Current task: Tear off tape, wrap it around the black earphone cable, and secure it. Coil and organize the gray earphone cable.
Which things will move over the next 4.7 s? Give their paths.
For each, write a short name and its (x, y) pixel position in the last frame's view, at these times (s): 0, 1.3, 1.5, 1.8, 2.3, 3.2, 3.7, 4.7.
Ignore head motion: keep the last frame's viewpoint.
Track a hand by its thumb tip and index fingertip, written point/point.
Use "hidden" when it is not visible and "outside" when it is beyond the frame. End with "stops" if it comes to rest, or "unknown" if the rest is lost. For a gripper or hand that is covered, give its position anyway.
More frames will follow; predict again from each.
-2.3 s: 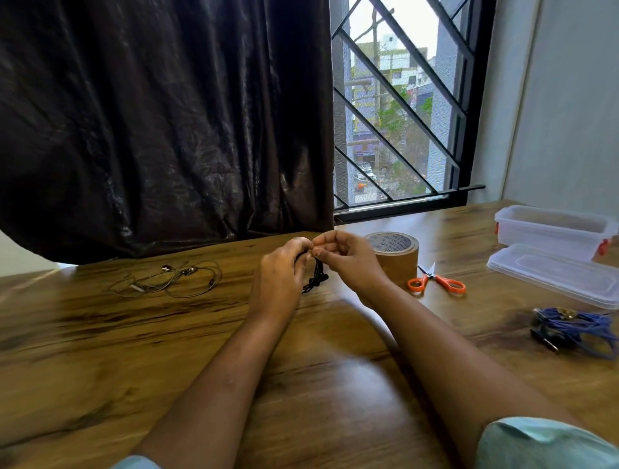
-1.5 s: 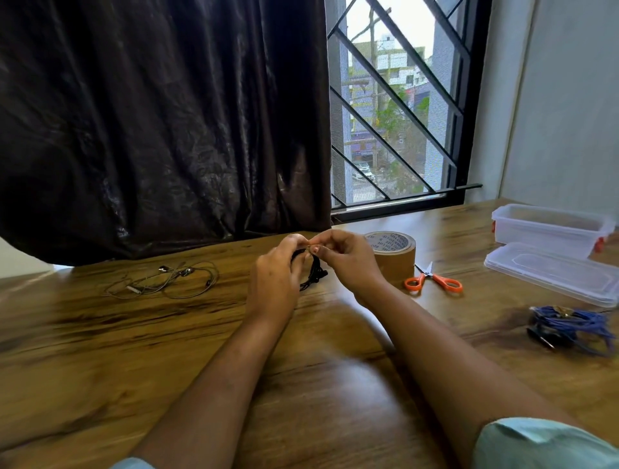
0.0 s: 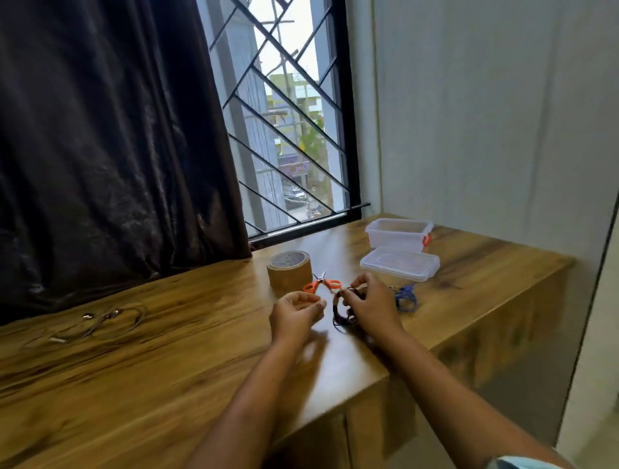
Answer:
coiled black cable: (343, 308) (369, 313) stops
gray earphone cable: (95, 325) (95, 325) (95, 325) (95, 325) (200, 306) (219, 319) (196, 314) (208, 312)
left hand: (324, 305)/(320, 301) (204, 310)/(206, 303) (156, 321)/(155, 310) (137, 327)/(136, 325) (196, 299)/(204, 286) (200, 285)/(213, 282) (169, 294)/(174, 288) (130, 315)/(127, 288)
right hand: (341, 290)/(350, 287) (211, 328)/(211, 324) (193, 319)/(192, 314) (178, 306)/(178, 303) (196, 293)/(184, 291) (220, 257)/(208, 261) (202, 255)/(189, 258) (246, 279)/(240, 247)

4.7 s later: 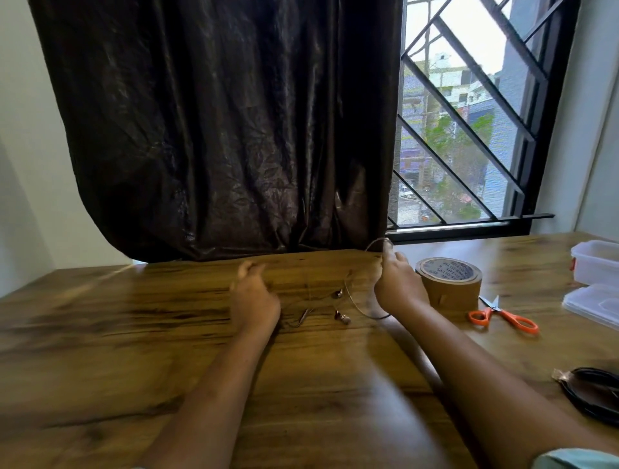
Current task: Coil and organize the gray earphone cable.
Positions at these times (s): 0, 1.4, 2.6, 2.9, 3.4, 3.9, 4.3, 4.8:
gray earphone cable: (331, 305) (325, 306) (318, 291) (323, 300) (326, 306) (315, 299) (301, 301) (292, 301)
left hand: (262, 287)/(264, 258) (274, 257)/(270, 244) (253, 289)/(227, 251) (273, 301)/(243, 281) (335, 274)/(345, 275) (293, 255)/(297, 260) (231, 257)/(236, 257) (261, 249)/(252, 242)
right hand: (388, 281)/(386, 239) (304, 290)/(304, 290) (365, 230)/(347, 264) (372, 230)/(358, 256) (337, 277)/(334, 261) (324, 272)/(314, 271) (332, 293)/(325, 298) (314, 305)/(300, 288)

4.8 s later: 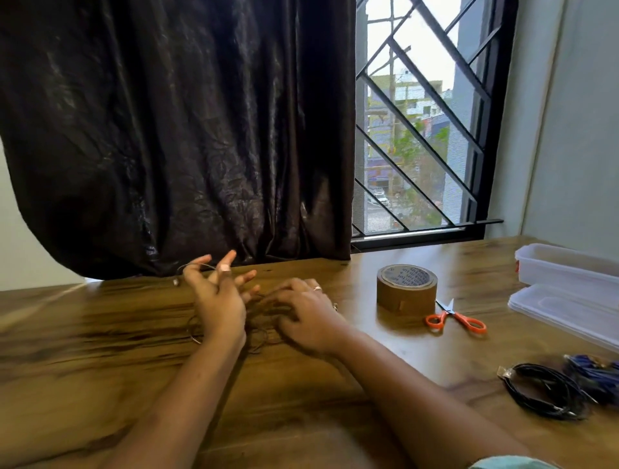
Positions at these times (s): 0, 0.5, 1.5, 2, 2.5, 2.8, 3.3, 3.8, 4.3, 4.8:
gray earphone cable: (254, 314) (259, 317) (295, 314) (298, 315) (281, 318) (284, 315) (303, 309) (304, 314) (294, 314) (279, 313)
left hand: (221, 263)/(211, 257) (238, 261)/(242, 265) (291, 297)/(297, 284) (294, 299)/(264, 298) (261, 275)/(253, 288) (260, 277)/(256, 286) (250, 278)/(254, 273) (250, 269)/(256, 267) (267, 270)/(268, 267) (235, 258)/(231, 270)
right hand: (276, 318)/(263, 300) (275, 319)/(280, 324) (301, 274)/(296, 281) (312, 260)/(305, 272) (294, 291)/(293, 294) (346, 244)/(328, 266) (353, 233)/(322, 272) (330, 242)/(305, 273) (298, 268)/(286, 287) (331, 265)/(315, 262)

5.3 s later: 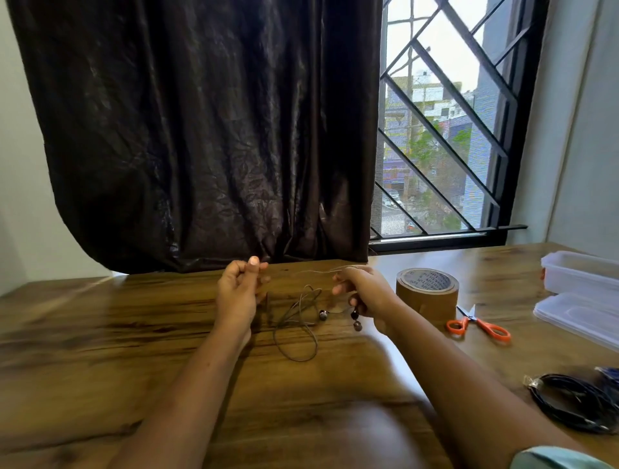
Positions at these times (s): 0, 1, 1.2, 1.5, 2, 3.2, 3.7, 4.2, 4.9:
gray earphone cable: (298, 317) (258, 324) (260, 324) (277, 320) (278, 321) (298, 336) (278, 308) (310, 272) (240, 310)
left hand: (252, 255)/(260, 266) (173, 260)/(189, 281) (199, 254)/(210, 267) (270, 255)/(274, 250) (271, 255)/(270, 245) (299, 267)/(307, 284) (206, 254)/(203, 273) (303, 276)/(305, 274) (199, 262)/(212, 252)
right hand: (340, 274)/(332, 279) (355, 292)/(358, 295) (352, 293)/(348, 296) (338, 292)/(328, 264) (294, 275)/(293, 294) (300, 281)/(294, 279) (339, 273)/(330, 269) (317, 271)/(314, 272) (341, 272)/(348, 285)

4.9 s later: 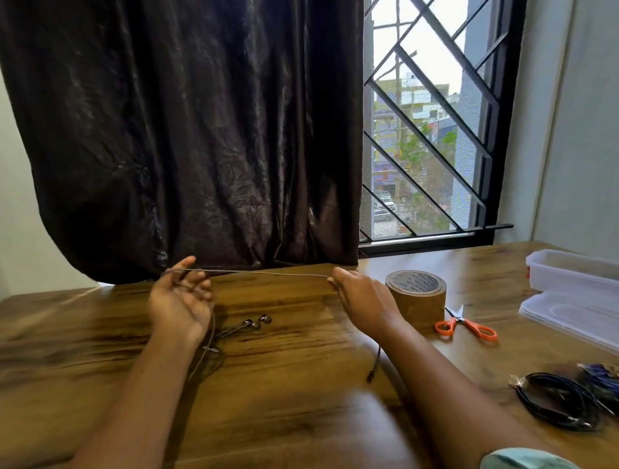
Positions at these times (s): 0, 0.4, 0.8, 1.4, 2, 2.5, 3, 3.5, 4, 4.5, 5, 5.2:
gray earphone cable: (227, 319) (253, 362) (245, 362) (282, 363) (272, 349) (281, 350) (284, 349) (297, 340) (276, 312) (265, 327) (270, 333) (275, 337)
left hand: (184, 271)/(198, 261) (274, 316)/(289, 302) (304, 300)/(312, 287) (237, 273)/(252, 280) (285, 275)/(300, 262) (264, 269)/(267, 249) (277, 300)/(294, 288) (280, 271)/(296, 257) (263, 264)/(275, 246) (260, 274)/(250, 250) (250, 267)/(265, 252) (276, 295)/(303, 297)
right hand: (329, 277)/(336, 290) (308, 279)/(317, 288) (296, 282)/(286, 286) (352, 281)/(343, 279) (303, 291)/(311, 255) (273, 306)/(270, 309) (298, 278)/(298, 291) (309, 275)/(312, 290) (285, 309)/(282, 321) (279, 298)/(275, 319) (327, 277)/(317, 294) (359, 273)/(348, 282)

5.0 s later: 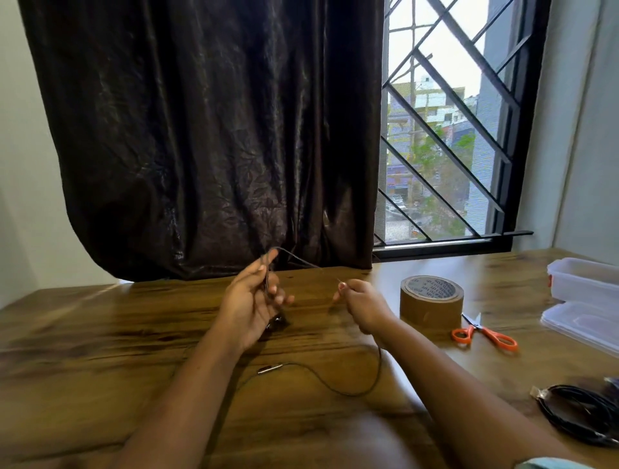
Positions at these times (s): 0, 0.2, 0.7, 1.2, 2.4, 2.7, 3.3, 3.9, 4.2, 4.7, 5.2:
gray earphone cable: (285, 334) (290, 338) (288, 347) (268, 326) (320, 334) (296, 307) (304, 315) (287, 283) (270, 294) (314, 297) (265, 278)
left hand: (267, 268)/(282, 253) (293, 297)/(319, 299) (281, 342)/(284, 353) (241, 252)/(256, 239) (331, 297)/(359, 292) (293, 269)/(300, 248) (307, 298)/(331, 297) (280, 264)/(291, 248) (271, 273)/(276, 254) (307, 266)/(329, 283) (259, 255)/(266, 241)
right hand: (342, 280)/(333, 297) (374, 277)/(363, 286) (409, 282)/(401, 278) (372, 286)/(366, 297) (351, 262)/(355, 275) (309, 301)/(307, 316) (318, 278)/(334, 284) (296, 307)/(290, 324) (284, 319)/(286, 332) (321, 271)/(321, 279) (282, 314)/(271, 329)

